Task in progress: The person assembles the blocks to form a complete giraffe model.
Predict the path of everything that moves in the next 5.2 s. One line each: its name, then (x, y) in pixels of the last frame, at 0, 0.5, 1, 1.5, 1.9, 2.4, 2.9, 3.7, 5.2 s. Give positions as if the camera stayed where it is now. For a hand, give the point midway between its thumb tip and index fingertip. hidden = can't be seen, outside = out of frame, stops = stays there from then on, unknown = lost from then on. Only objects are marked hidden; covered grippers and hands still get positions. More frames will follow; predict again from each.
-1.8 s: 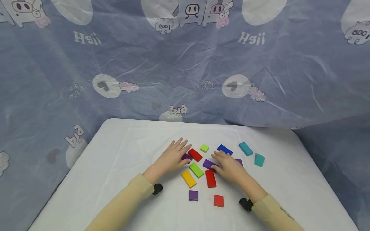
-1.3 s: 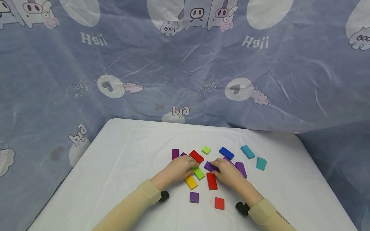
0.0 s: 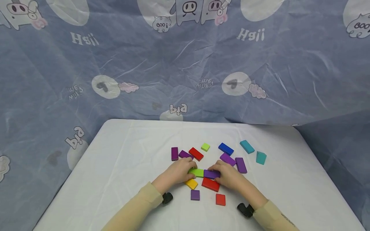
yellow rectangular block: (191, 184) (191, 184) (191, 184) (190, 184) (189, 186) (194, 187) (198, 187) stops
red rectangular block: (211, 185) (211, 188) (211, 190) (211, 190) (211, 190) (211, 190) (216, 191) stops
left hand: (200, 174) (201, 178) (203, 181) (191, 180) (190, 188) (193, 191) (197, 190) (202, 183) (204, 185)

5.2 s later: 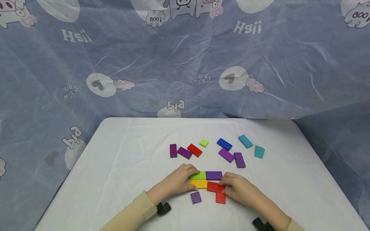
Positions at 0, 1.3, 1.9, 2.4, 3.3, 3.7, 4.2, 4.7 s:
purple rectangular block: (239, 160) (239, 160) (239, 160) (239, 160) (240, 160) (240, 161) (239, 168) (234, 197)
right hand: (224, 189) (224, 188) (219, 181) (219, 182) (237, 160) (242, 161) (241, 169) (235, 199)

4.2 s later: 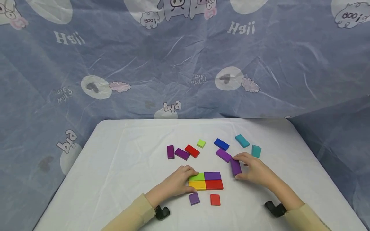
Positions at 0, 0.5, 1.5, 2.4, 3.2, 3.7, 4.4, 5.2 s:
purple rectangular block: (236, 167) (232, 196) (228, 202) (221, 199) stops
red square block: (215, 200) (215, 200) (215, 200) (215, 200) (215, 200) (212, 199) (212, 200) (226, 221)
right hand: (238, 168) (233, 199) (232, 205) (221, 203) (221, 204) (214, 202) (212, 202) (225, 225)

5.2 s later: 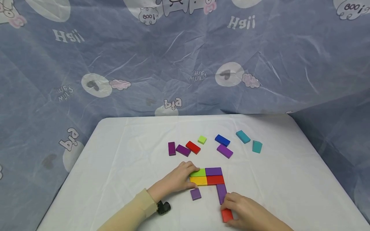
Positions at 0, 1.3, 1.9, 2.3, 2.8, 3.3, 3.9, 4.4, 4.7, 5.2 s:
dark magenta rectangular block: (183, 150) (183, 150) (183, 150) (183, 150) (183, 150) (183, 150) (183, 150) (184, 151) (185, 153) (181, 168)
left hand: (204, 179) (204, 179) (204, 179) (203, 179) (203, 179) (199, 166) (182, 148) (187, 151) (187, 155) (184, 171)
right hand: (226, 220) (230, 213) (226, 175) stops

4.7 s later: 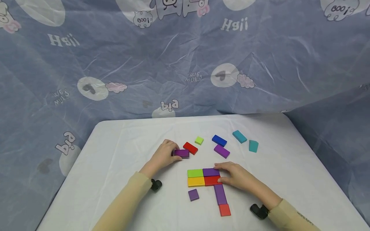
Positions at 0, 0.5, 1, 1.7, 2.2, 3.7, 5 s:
dark magenta rectangular block: (182, 154) (178, 169) (175, 180) (177, 188) (182, 195) (192, 196) hidden
purple square block: (193, 194) (193, 194) (193, 194) (193, 194) (193, 194) (193, 194) (204, 195)
left hand: (184, 155) (182, 172) (181, 182) (181, 188) (185, 198) (197, 200) (211, 197)

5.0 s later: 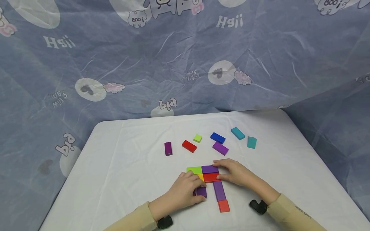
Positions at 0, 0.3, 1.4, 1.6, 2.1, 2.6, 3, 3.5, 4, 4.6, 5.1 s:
purple square block: (202, 192) (196, 198) (191, 212) (191, 209) stops
left hand: (210, 194) (202, 201) (196, 216) (195, 214) (196, 212) (190, 182) (196, 174) (197, 176) (197, 176) unknown

